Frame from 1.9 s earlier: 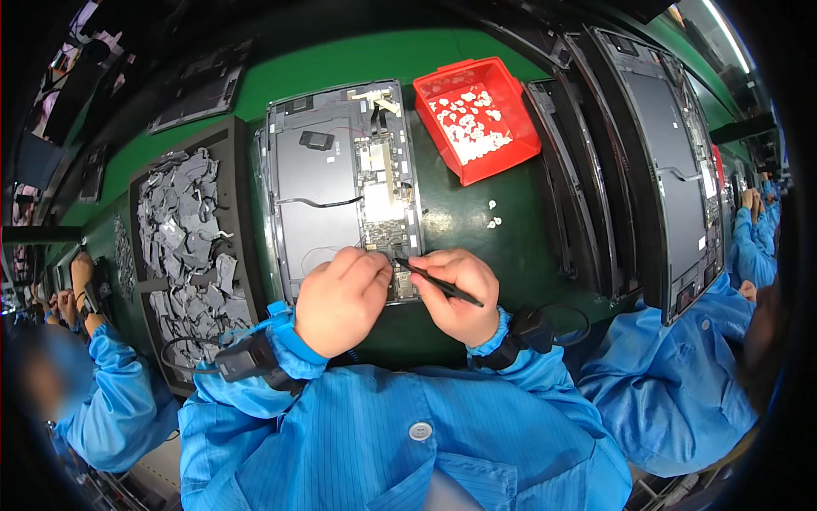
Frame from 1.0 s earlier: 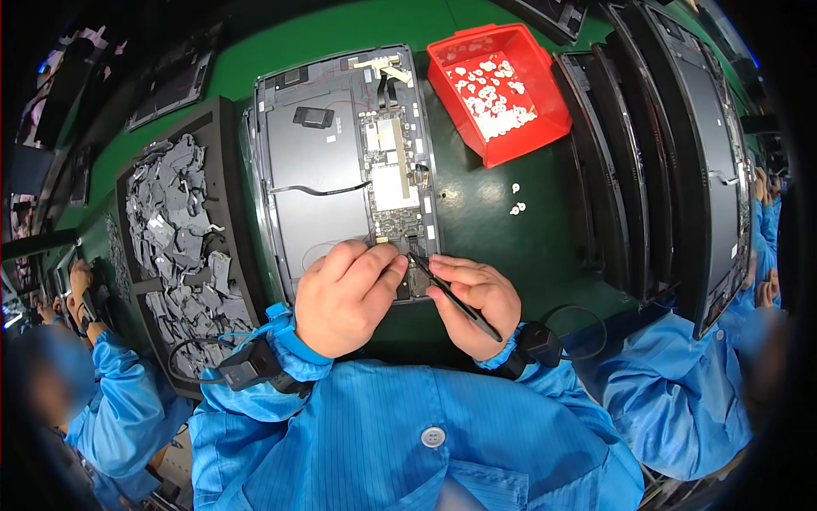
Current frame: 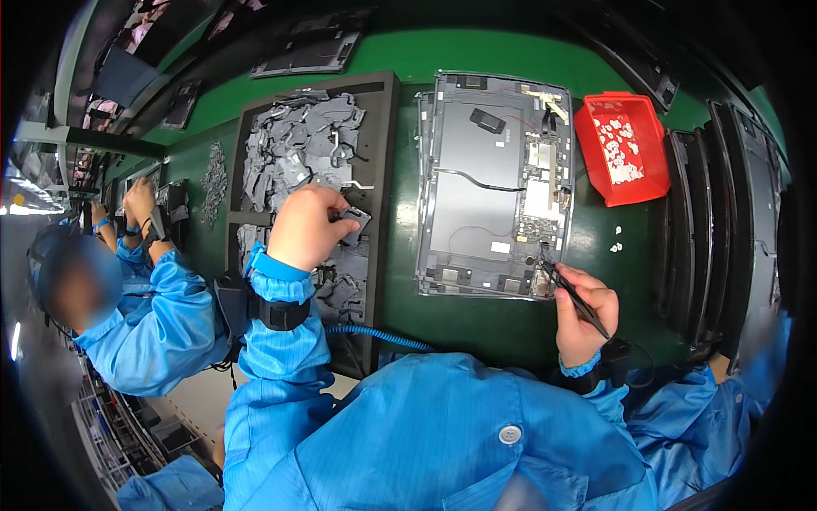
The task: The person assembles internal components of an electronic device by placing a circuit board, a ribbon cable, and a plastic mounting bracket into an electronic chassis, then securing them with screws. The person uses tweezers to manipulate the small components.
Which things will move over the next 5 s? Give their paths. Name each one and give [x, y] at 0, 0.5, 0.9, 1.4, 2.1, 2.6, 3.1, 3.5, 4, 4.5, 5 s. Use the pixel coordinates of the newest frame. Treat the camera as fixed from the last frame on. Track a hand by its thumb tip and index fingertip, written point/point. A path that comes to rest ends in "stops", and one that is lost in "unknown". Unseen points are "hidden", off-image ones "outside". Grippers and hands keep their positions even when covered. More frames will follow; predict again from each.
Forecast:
black tweezers: [577, 300] [618, 232] [581, 206] [594, 198] [592, 195] [590, 195] [590, 194] [589, 195] [577, 202] [582, 195] [559, 232]
grey plastic bracket with ribbon cable: [354, 224] [389, 134] [559, 86] [549, 82] [553, 83] [557, 81] [559, 79] [558, 79] [556, 88] [561, 90] [568, 94]
left hand: [348, 224]/[335, 208] [347, 142]/[344, 143] [533, 110]/[523, 86] [521, 118]/[522, 96] [522, 118]/[523, 94] [531, 112]/[528, 96] [529, 110]/[526, 92] [527, 110]/[524, 92] [528, 135]/[519, 94] [527, 141]/[520, 81] [418, 163]/[399, 135]
right hand: [554, 292]/[579, 296] [591, 220]/[616, 208] [558, 189]/[580, 191] [574, 187]/[594, 190] [576, 186]/[592, 190] [568, 178]/[586, 186] [569, 177]/[584, 186] [566, 177]/[582, 186] [552, 178]/[575, 187] [558, 178]/[580, 181] [546, 213]/[554, 200]

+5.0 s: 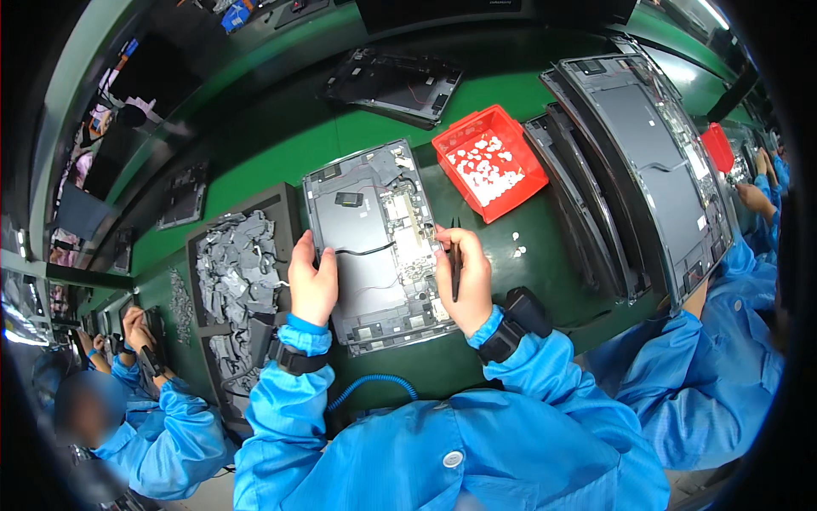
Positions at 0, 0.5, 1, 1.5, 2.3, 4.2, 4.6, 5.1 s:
black tweezers: [456, 262] [476, 253] [496, 226] [489, 253] [519, 256] [516, 181] [529, 249] [494, 293]
grey laptop chassis with circuit board: [377, 243] [377, 236] [280, 145] [214, 170] stops
grey laptop chassis with circuit board: [396, 84] [396, 84] [396, 84] [396, 84] [325, 88] [391, 239] stops
left hand: [326, 249]/[307, 230] [328, 250]/[302, 225] [234, 165]/[244, 163] [271, 94]/[253, 95] [240, 82]/[252, 86] [449, 285]/[448, 274] [430, 292]/[434, 284] [425, 298]/[432, 291]
right hand: [439, 251]/[440, 238] [446, 243]/[454, 223] [473, 204]/[468, 184] [470, 242]/[468, 220] [503, 238]/[503, 220] [505, 182]/[506, 174] [492, 245]/[500, 230] [468, 299]/[479, 289]

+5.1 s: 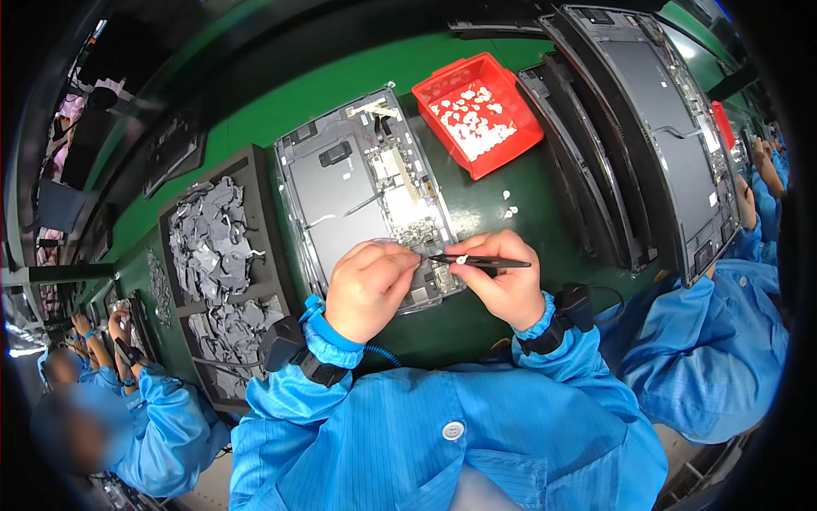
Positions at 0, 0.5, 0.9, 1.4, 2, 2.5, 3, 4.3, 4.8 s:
black tweezers: [483, 262] [481, 263] [483, 260] [495, 89] [465, 84] [529, 196] [475, 285] [494, 243] [492, 244]
left hand: [406, 267]/[413, 260] [412, 288]/[424, 268] [411, 283]/[427, 258] [411, 287]/[431, 257] [399, 282]/[424, 259] [399, 289]/[421, 264] [407, 290]/[421, 263] [206, 237]/[199, 236] [208, 266]/[207, 254]
right hand: [454, 268]/[466, 257] [451, 265]/[467, 256] [456, 261]/[469, 253] [480, 93]/[493, 89] [451, 91]/[463, 84] [480, 191]/[499, 181] [451, 283]/[476, 281] [470, 248]/[477, 230] [470, 246]/[478, 232]

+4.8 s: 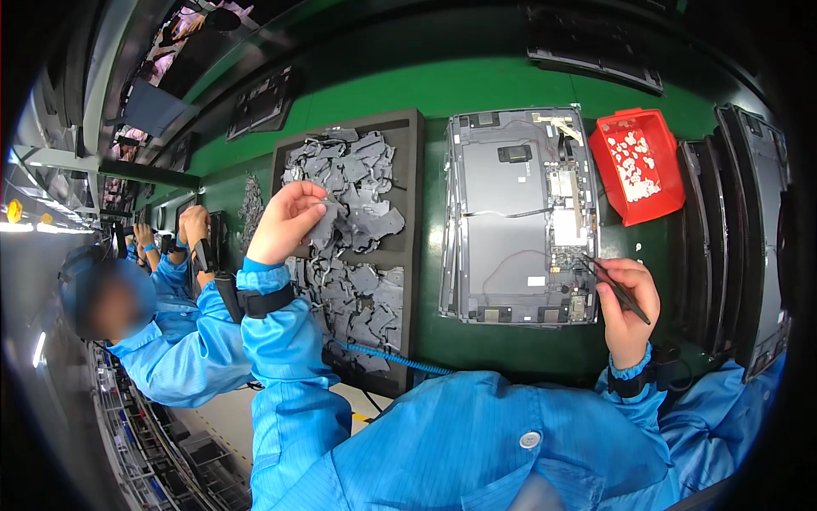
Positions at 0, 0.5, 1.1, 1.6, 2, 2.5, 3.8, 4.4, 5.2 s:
black tweezers: [618, 290] [560, 278] [428, 252] [404, 152] [528, 140] [612, 213] [621, 211] [619, 219] [617, 221]
grey plastic bracket with ribbon cable: [324, 220] [343, 249] [323, 298] [300, 254] [326, 211] [521, 109] [551, 119] [559, 134] [557, 135]
grey plastic bracket with ribbon cable: [361, 227] [380, 263] [417, 300] [368, 229] hidden hidden hidden hidden hidden
left hand: [326, 212]/[328, 199] [337, 234]/[344, 216] [323, 283]/[340, 259] [291, 241]/[293, 225] [318, 196]/[324, 183] [520, 112]/[520, 104] [555, 138]/[545, 115] [559, 154]/[547, 130] [555, 159]/[543, 133]
right hand: [599, 285]/[611, 275] [524, 271]/[512, 237] [385, 320]/[419, 301] [375, 169]/[372, 180] [519, 106]/[497, 133] [591, 207]/[600, 192] [612, 209]/[626, 201] [600, 211]/[620, 206] [596, 209]/[613, 206]

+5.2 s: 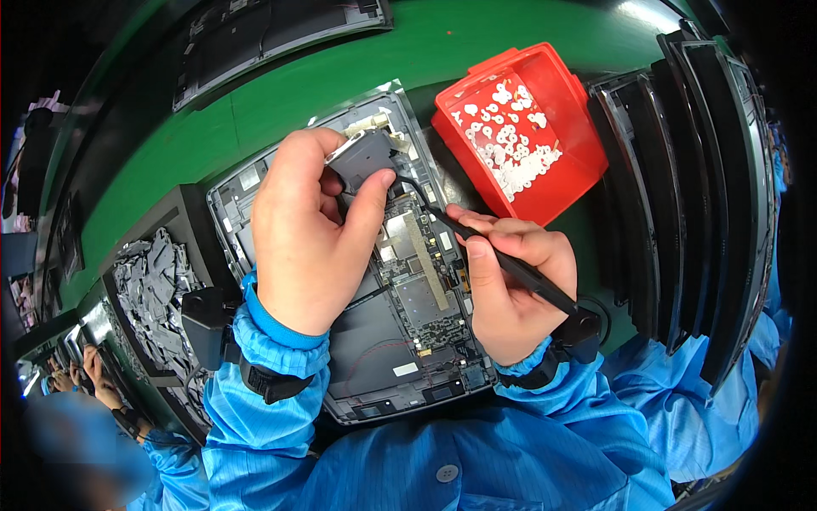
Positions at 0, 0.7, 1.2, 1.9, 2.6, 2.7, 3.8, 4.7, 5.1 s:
black tweezers: [506, 262] [489, 279] [517, 303] [488, 236] [488, 234] [507, 240] [576, 298] [589, 273] [625, 303]
grey laptop chassis with circuit board: [361, 268] [361, 268] [361, 268] [355, 279] [347, 289] [338, 296] hidden hidden [63, 258]
grey laptop chassis with circuit board: [281, 41] [281, 41] [281, 41] [281, 41] [281, 41] [281, 41] [281, 41] [146, 74] [350, 278]
left hand: [379, 181]/[345, 152] [392, 201]/[346, 134] [267, 313]/[226, 259] [296, 347]/[258, 292] [253, 289]/[254, 265] [229, 273]/[249, 258] [204, 45]/[203, 42] [97, 108]/[109, 102] [287, 196]/[275, 155]
right hand: [466, 249]/[493, 242] [452, 254]/[477, 255] [485, 297]/[510, 276] [454, 221]/[470, 220] [448, 218]/[463, 217] [472, 230]/[491, 220] [559, 288]/[582, 279] [577, 259]/[592, 256] [621, 293]/[636, 286]

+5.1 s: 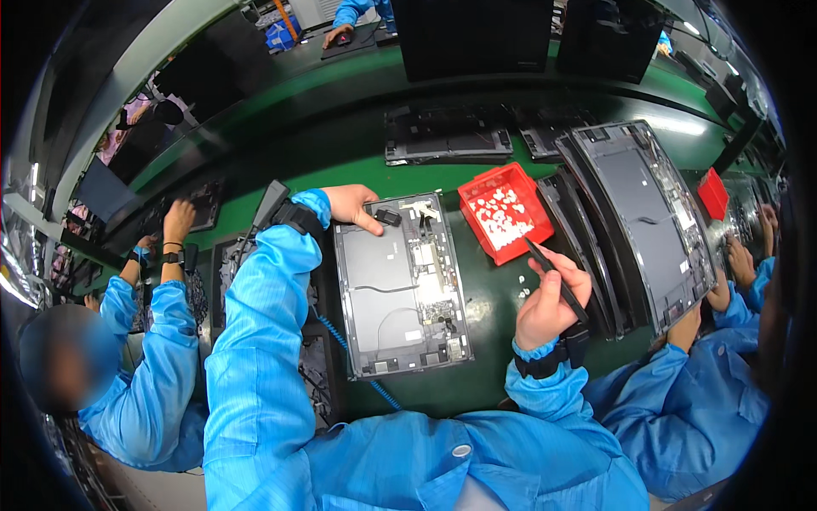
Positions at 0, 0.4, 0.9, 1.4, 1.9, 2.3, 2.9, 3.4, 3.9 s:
black tweezers: [557, 278] [549, 293] [467, 334] [513, 230] [498, 330] [487, 336] [484, 346] [481, 355] [477, 361]
left hand: [377, 234]/[373, 215] [431, 303]/[439, 293] [435, 325]/[436, 320] [436, 325]/[438, 321] [429, 329]/[435, 324] [430, 333]/[434, 327] [431, 351]/[442, 336] stops
right hand: [550, 270]/[561, 267] [522, 275]/[519, 274] [450, 325]/[453, 320] [509, 229]/[513, 223] [477, 335]/[488, 321] [464, 341]/[477, 330] [463, 344]/[479, 338] [460, 349]/[478, 344] [457, 352]/[474, 347]

